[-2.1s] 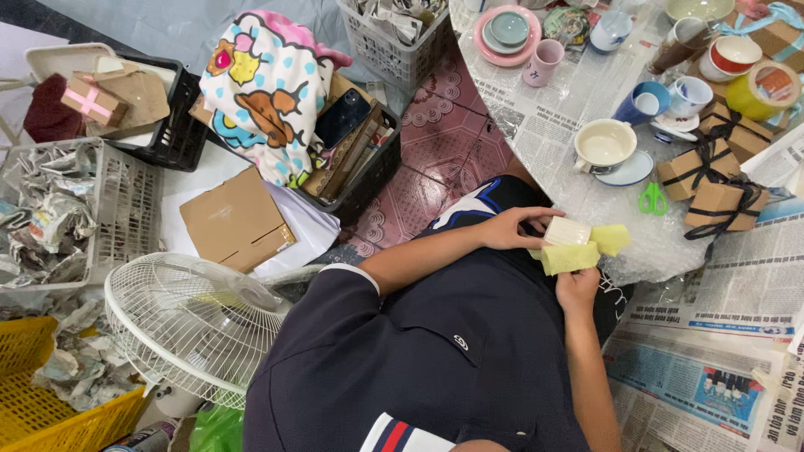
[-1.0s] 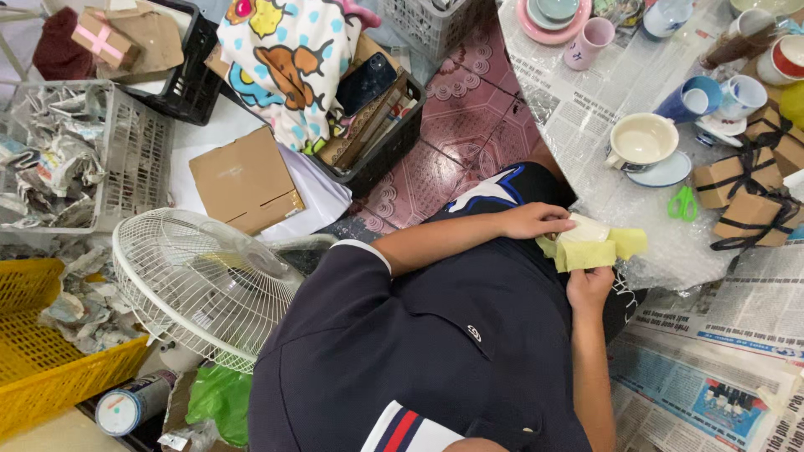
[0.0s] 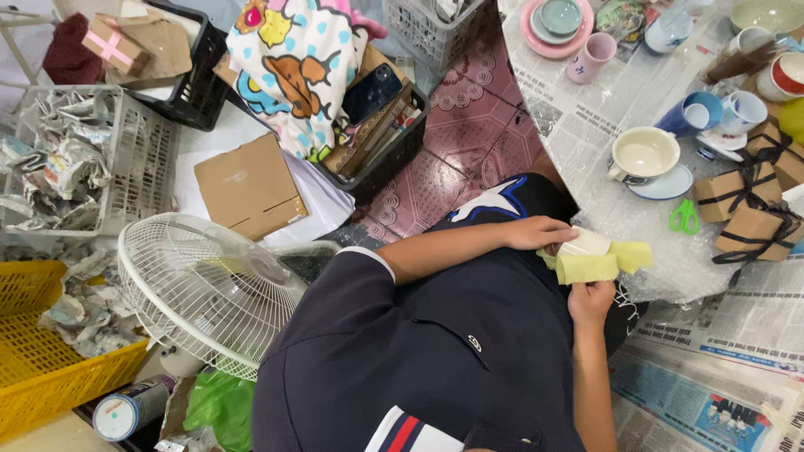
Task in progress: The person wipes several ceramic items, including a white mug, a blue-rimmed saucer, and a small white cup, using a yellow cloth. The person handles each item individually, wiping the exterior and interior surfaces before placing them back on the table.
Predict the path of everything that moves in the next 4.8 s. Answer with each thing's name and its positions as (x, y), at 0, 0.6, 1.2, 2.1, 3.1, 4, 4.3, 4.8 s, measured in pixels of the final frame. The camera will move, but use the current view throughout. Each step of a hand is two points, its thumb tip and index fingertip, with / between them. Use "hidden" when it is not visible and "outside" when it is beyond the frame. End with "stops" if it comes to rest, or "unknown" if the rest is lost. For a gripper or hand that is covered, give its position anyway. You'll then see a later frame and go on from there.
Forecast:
small cream ribbed cup: (585, 244) (587, 241) (562, 238) (556, 237) (565, 262) (558, 256) (554, 247) (552, 248)
yellow cloth: (595, 264) (603, 262) (572, 262) (578, 258) (611, 292) (578, 270) (570, 256) (566, 260)
left hand: (580, 233)/(577, 247) (564, 260)/(590, 224) (551, 237)/(566, 227) (546, 235)/(554, 237) (541, 283)/(565, 255) (558, 286)/(576, 237) (556, 270)/(578, 221) (554, 246)/(568, 248)
right hand: (574, 264)/(580, 252) (579, 262)/(580, 249) (557, 261)/(560, 244) (552, 262)/(555, 247) (540, 276)/(564, 249) (585, 268)/(592, 244) (579, 267)/(587, 243) (537, 272)/(574, 248)

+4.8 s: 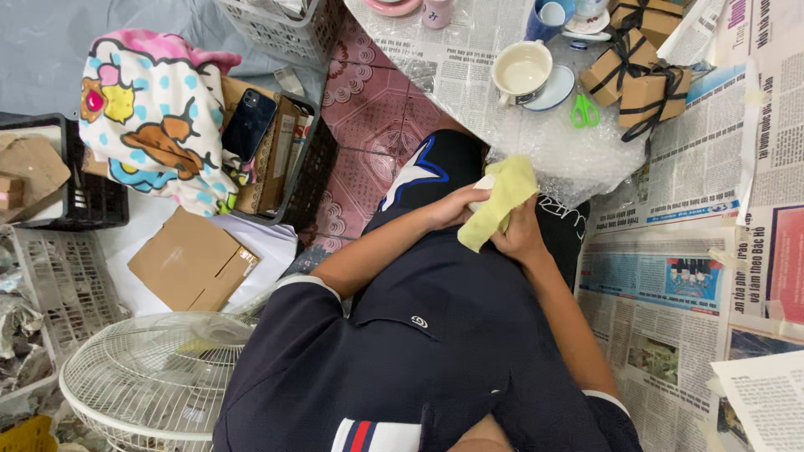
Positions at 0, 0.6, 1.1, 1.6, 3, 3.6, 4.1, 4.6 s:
small cream ribbed cup: (487, 192) (506, 191) (495, 201) (497, 162) hidden hidden hidden (498, 7)
yellow cloth: (501, 198) (541, 206) (534, 186) (520, 186) (493, 220) (492, 209) (582, 168) (492, 185)
two-handled white mug with blue pattern: (523, 70) (523, 70) (523, 70) (523, 70) (523, 70) (505, 72) (468, 150) (452, 174)
left hand: (489, 189)/(505, 184) (511, 218)/(504, 169) (499, 231)/(505, 174) (494, 185)/(497, 152) (490, 54)/(495, 20) (495, 116)/(490, 41) (443, 181)/(451, 101) (442, 159)/(484, 156)
right hand: (482, 221)/(502, 185) (513, 205)/(512, 181) (514, 196)/(503, 177) (492, 203)/(513, 167) (491, 242)/(497, 218) (508, 225)/(500, 207) (619, 193)/(613, 162) (489, 205)/(470, 176)

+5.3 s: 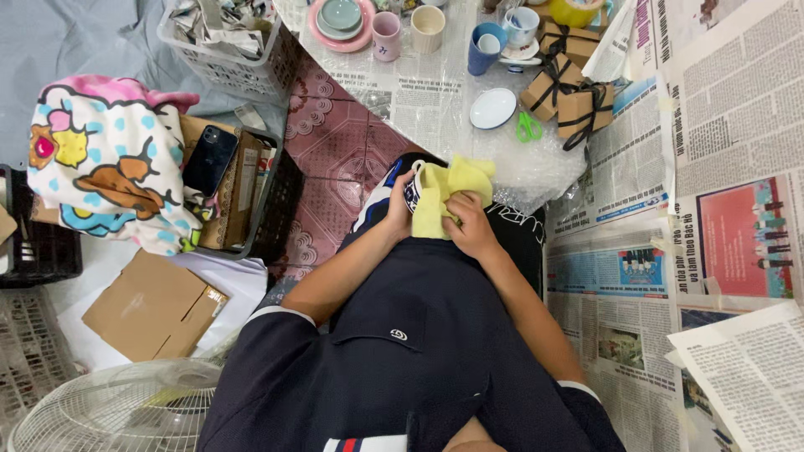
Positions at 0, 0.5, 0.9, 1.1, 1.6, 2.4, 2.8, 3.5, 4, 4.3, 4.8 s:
yellow cloth: (450, 191) (459, 197) (468, 194) (465, 194) (478, 201) (489, 199) (473, 224) (488, 203) (479, 204) (496, 210) (523, 181)
two-handled white mug with blue pattern: (421, 191) (435, 186) (446, 189) (443, 186) (450, 185) (466, 196) (458, 195) (445, 211) (447, 208) (448, 210) (445, 203)
left hand: (411, 171)/(439, 175) (440, 194)/(433, 162) (430, 176)/(454, 186) (432, 183)/(444, 175) (447, 216)/(438, 162) (454, 220)/(440, 166) (425, 178)/(451, 187) (424, 181)/(445, 188) (434, 183)/(446, 193) stops
right hand: (440, 220)/(444, 211) (449, 221)/(443, 202) (455, 216)/(452, 202) (452, 215)/(449, 198) (471, 208)/(468, 186) (484, 193)/(475, 186) (467, 214)/(464, 198) (482, 196)/(466, 186) (495, 195)/(486, 178) (516, 197)/(513, 175) (528, 190)/(530, 156)

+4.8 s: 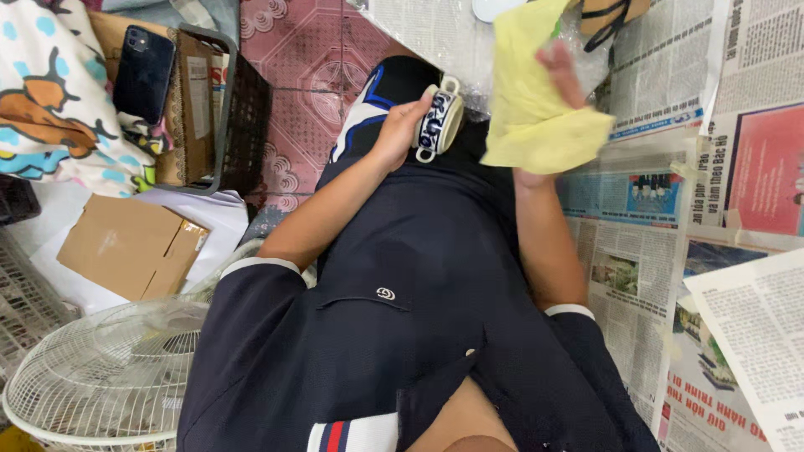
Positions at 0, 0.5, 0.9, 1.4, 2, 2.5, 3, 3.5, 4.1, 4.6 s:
yellow cloth: (536, 97) (445, 103) (438, 105) (427, 110) (456, 102) (479, 89) (501, 84) (463, 111) (429, 146) (439, 145)
two-handled white mug with blue pattern: (438, 121) (438, 124) (438, 127) (437, 132) (436, 138) (433, 130) (435, 112) (394, 83) (425, 89) (447, 94)
left hand: (427, 95)/(444, 107) (408, 96)/(434, 100) (416, 92)/(442, 93) (407, 88)/(435, 96) (435, 102)/(454, 120) (421, 92)/(432, 95) (439, 137)/(435, 85) (356, 77)/(414, 71) (415, 86)/(427, 78) (411, 83)/(440, 80)
right hand: (541, 108)/(548, 63) (418, 131)/(404, 107) (417, 137)/(466, 81) (421, 135)/(453, 77) (457, 100)/(456, 81) (486, 90)/(487, 71) (498, 92)/(505, 73) (441, 119)/(440, 97) (424, 136)/(427, 115) (442, 129)/(439, 117)

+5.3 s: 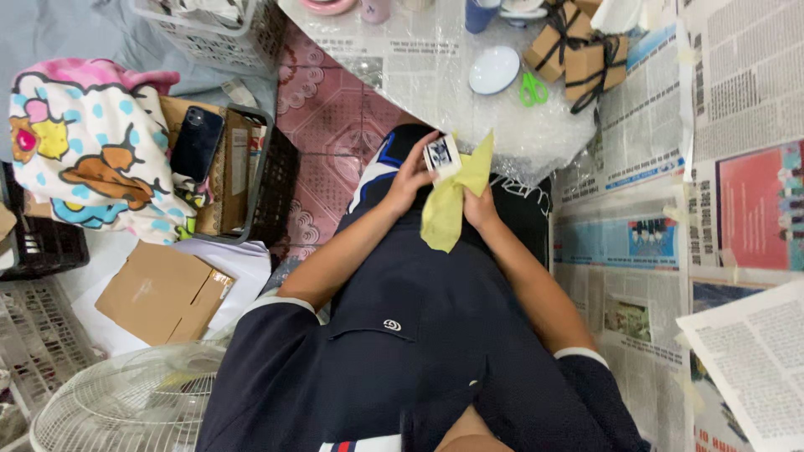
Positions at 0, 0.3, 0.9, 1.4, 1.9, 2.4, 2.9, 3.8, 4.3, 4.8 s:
yellow cloth: (455, 191) (459, 189) (450, 200) (486, 177) (458, 205) (441, 205) (458, 206) (453, 171) (443, 152) (425, 167)
two-handled white mug with blue pattern: (442, 156) (443, 171) (449, 158) (456, 165) (438, 164) (421, 172) (435, 171) (424, 171) (422, 159) (414, 169)
left hand: (436, 174)/(438, 135) (449, 183)/(448, 138) (435, 160)/(444, 150) (450, 198)/(441, 140) (425, 157)/(446, 150) (404, 143)/(442, 150) (416, 148)/(449, 153) (426, 156)/(445, 154) (426, 150)/(444, 149) (451, 186)/(463, 168)
right hand: (456, 170)/(451, 151) (450, 170)/(446, 151) (445, 172)/(446, 152) (481, 143)/(463, 129) (432, 189)/(435, 165) (432, 195)/(435, 173) (437, 187)/(467, 155) (440, 174)/(467, 137) (426, 205)/(438, 161) (426, 205)/(433, 156)

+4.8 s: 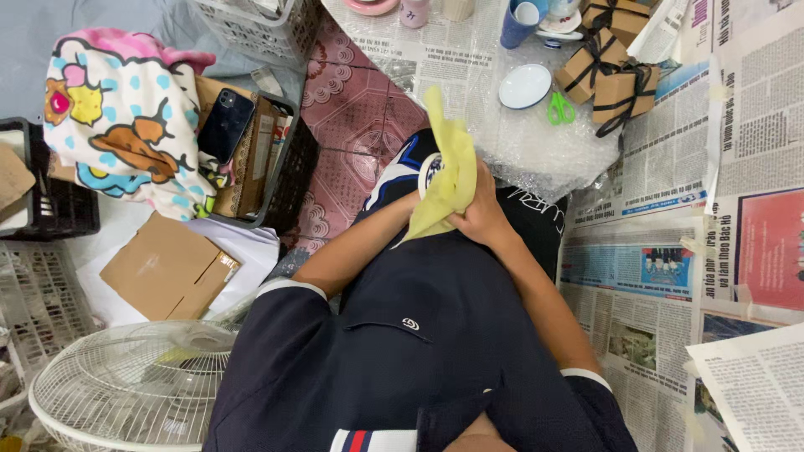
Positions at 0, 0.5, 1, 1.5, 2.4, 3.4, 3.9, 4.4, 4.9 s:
yellow cloth: (446, 173) (444, 175) (441, 185) (454, 184) (459, 186) (474, 180) (485, 174) (454, 187) (462, 183)
two-handled white mug with blue pattern: (433, 175) (426, 167) hidden hidden hidden (468, 167) (467, 180) (466, 176) (465, 173)
left hand: (468, 195)/(481, 178) (462, 173)/(477, 159) (466, 172)/(482, 159) (467, 175)/(484, 160) (472, 181)/(488, 164) (468, 179)/(474, 172) (468, 174)/(472, 175) (466, 164)/(486, 160) (468, 182)/(481, 172)
right hand: (442, 211)/(455, 163) (449, 219)/(452, 174) (437, 212)/(455, 164) (449, 198)/(458, 167) (445, 210)/(486, 156) (481, 176)/(489, 149) (499, 163)/(496, 147) (446, 207)/(484, 147) (452, 195)/(486, 148)

